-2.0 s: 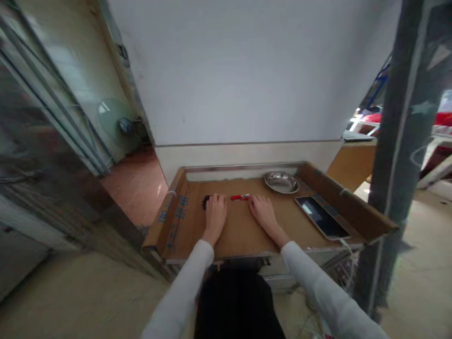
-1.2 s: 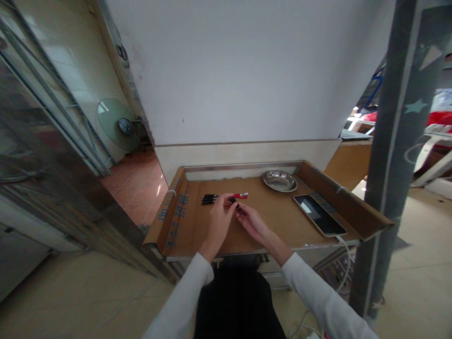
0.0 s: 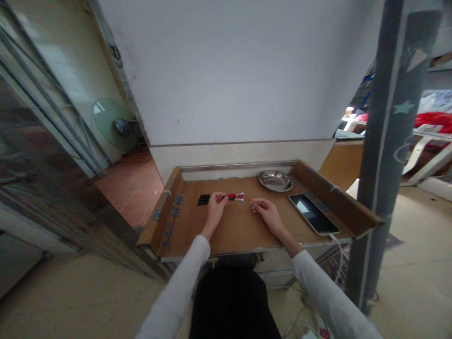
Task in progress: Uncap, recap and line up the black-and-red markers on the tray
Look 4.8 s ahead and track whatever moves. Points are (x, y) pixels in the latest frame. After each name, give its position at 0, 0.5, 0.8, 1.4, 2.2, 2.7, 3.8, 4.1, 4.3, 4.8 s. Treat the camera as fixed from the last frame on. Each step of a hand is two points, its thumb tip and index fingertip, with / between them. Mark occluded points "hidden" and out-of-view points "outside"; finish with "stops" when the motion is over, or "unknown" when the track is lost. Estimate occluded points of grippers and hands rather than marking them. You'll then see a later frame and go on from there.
black marker: (205, 203) (205, 203) (205, 203) (205, 203) (205, 203) (207, 204) (237, 203) (228, 198) (230, 205) (234, 215)
left hand: (227, 197)/(224, 196) (237, 206)/(240, 202) (239, 207)/(241, 208) (235, 203)/(238, 201) (230, 200)/(231, 198) (204, 206)/(204, 202) (240, 203)/(242, 194) (224, 193)/(223, 189) (224, 196)/(223, 197) (228, 217)/(231, 216)
right hand: (252, 204)/(252, 202) (248, 206)/(245, 204) (250, 205)/(248, 205) (242, 202)/(238, 202) (243, 199)/(240, 199) (235, 205)/(236, 205) (238, 201)/(233, 201) (242, 203)/(238, 201) (245, 206)/(242, 202) (250, 204)/(249, 201)

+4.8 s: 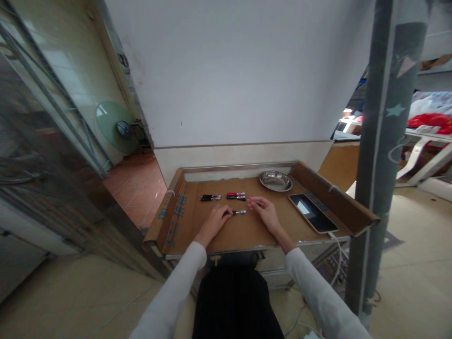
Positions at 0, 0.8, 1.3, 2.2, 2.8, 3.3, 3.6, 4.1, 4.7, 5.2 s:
black marker: (236, 213) (236, 203) stops
black marker: (210, 200) (210, 200) (210, 200) (205, 207) (227, 208) (224, 201) (234, 213) (235, 206) stops
left hand: (230, 216)/(232, 215) (235, 207)/(237, 205) (226, 201)/(227, 198) (206, 207)/(205, 205) (228, 202)/(227, 195) (221, 197)/(221, 192) (230, 210)/(232, 208) (228, 208)/(234, 205) (232, 206)/(234, 204) (206, 201)/(207, 197)
right hand: (251, 203)/(250, 200) (241, 207)/(241, 207) (247, 201)/(246, 201) (241, 207)/(237, 207) (233, 206)/(232, 203) (243, 207)/(239, 204) (248, 208)/(246, 204) (240, 212)/(238, 208) (245, 204)/(245, 205) (251, 205)/(249, 208)

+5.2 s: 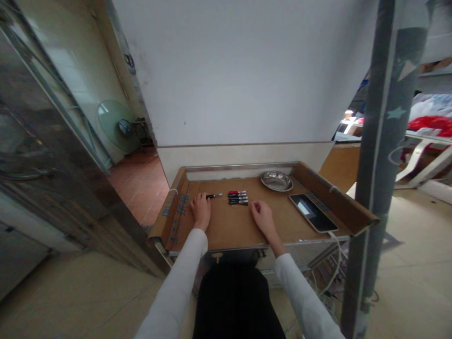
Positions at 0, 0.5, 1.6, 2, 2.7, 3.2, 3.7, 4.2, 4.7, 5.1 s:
black marker: (213, 196) (233, 203) (238, 208) (238, 209) (239, 207) stops
left hand: (208, 199)/(209, 196) (228, 206)/(229, 203) (234, 211)/(235, 211) (238, 213)/(240, 208) (241, 210)/(241, 209) (222, 203)/(223, 201) (215, 204)/(216, 201) (214, 204)/(216, 201) (236, 210)/(237, 210) (236, 210)/(235, 210)
right hand: (253, 204)/(251, 207) (248, 199)/(242, 198) (248, 208)/(242, 202) (247, 213)/(244, 208) (248, 209)/(243, 209) (259, 203)/(256, 200) (260, 205)/(258, 204) (259, 204)/(258, 203) (251, 208)/(246, 207) (247, 208)/(247, 207)

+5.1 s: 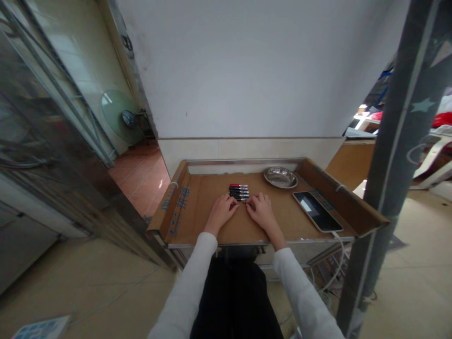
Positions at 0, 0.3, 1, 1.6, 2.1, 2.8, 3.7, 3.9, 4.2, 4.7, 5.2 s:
black marker: (240, 201) (241, 199) (241, 199) (240, 199) (237, 203) (213, 193) stops
left hand: (236, 206)/(236, 206) (237, 202)/(238, 202) (238, 201)/(240, 200) (240, 203)/(244, 198) (243, 206)/(242, 203) (219, 193)/(220, 188) (235, 199)/(234, 198) (237, 201)/(237, 201) (240, 202)/(241, 202) (237, 198)/(243, 194) (242, 203)/(241, 200)
right hand: (249, 204)/(248, 203) (249, 202)/(246, 200) (249, 202)/(246, 201) (251, 201)/(248, 200) (256, 201)/(254, 202) (250, 203)/(243, 193) (250, 202)/(250, 200) (248, 202)/(248, 201) (246, 201)/(245, 202) (249, 200)/(247, 199) (253, 201)/(252, 201)

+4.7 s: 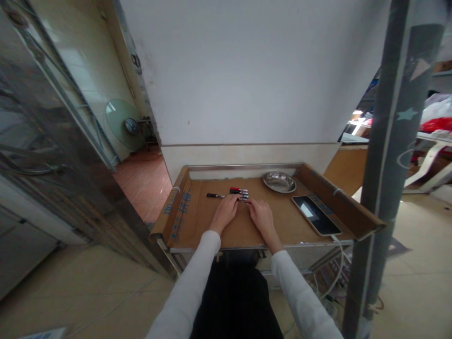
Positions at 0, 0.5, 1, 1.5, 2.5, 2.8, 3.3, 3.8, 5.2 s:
black marker: (240, 200) (237, 205) (225, 196) (213, 199) stops
left hand: (237, 203)/(243, 198) (242, 207)/(241, 205) (230, 199)/(230, 195) (218, 199)/(221, 197) (235, 201)/(236, 202) (235, 200)/(236, 202) (237, 202)/(239, 202) (242, 201)/(245, 194) (242, 198)/(245, 196)
right hand: (249, 205)/(247, 203) (253, 205)/(252, 205) (247, 206)/(242, 191) (249, 203)/(244, 197) (245, 201)/(245, 202) (246, 200)/(245, 201) (243, 202)/(241, 202) (258, 198)/(256, 197) (254, 198)/(251, 196)

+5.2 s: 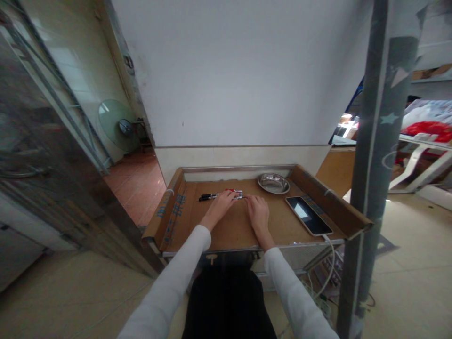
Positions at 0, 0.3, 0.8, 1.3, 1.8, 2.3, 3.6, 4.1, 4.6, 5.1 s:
black marker: (237, 194) (237, 194) (237, 194) (237, 194) (237, 194) (235, 195) (235, 198) (235, 201) (235, 204) (233, 205)
black marker: (234, 198) (234, 198) (210, 202) stops
left hand: (236, 200)/(239, 197) (237, 200)/(239, 199) (215, 201)/(216, 201) (219, 199)/(222, 197) (230, 201)/(231, 201) (231, 201)/(233, 202) (234, 202)/(235, 203) (231, 201)/(236, 198) (236, 206)/(236, 204) (233, 206)/(234, 206)
right hand: (248, 200)/(245, 198) (245, 202)/(241, 195) (246, 203)/(241, 195) (243, 200)/(242, 199) (241, 200)/(242, 199) (243, 200)/(241, 196) (240, 202)/(239, 203) (237, 204)/(236, 203) (250, 203)/(248, 204) (241, 207)/(235, 197)

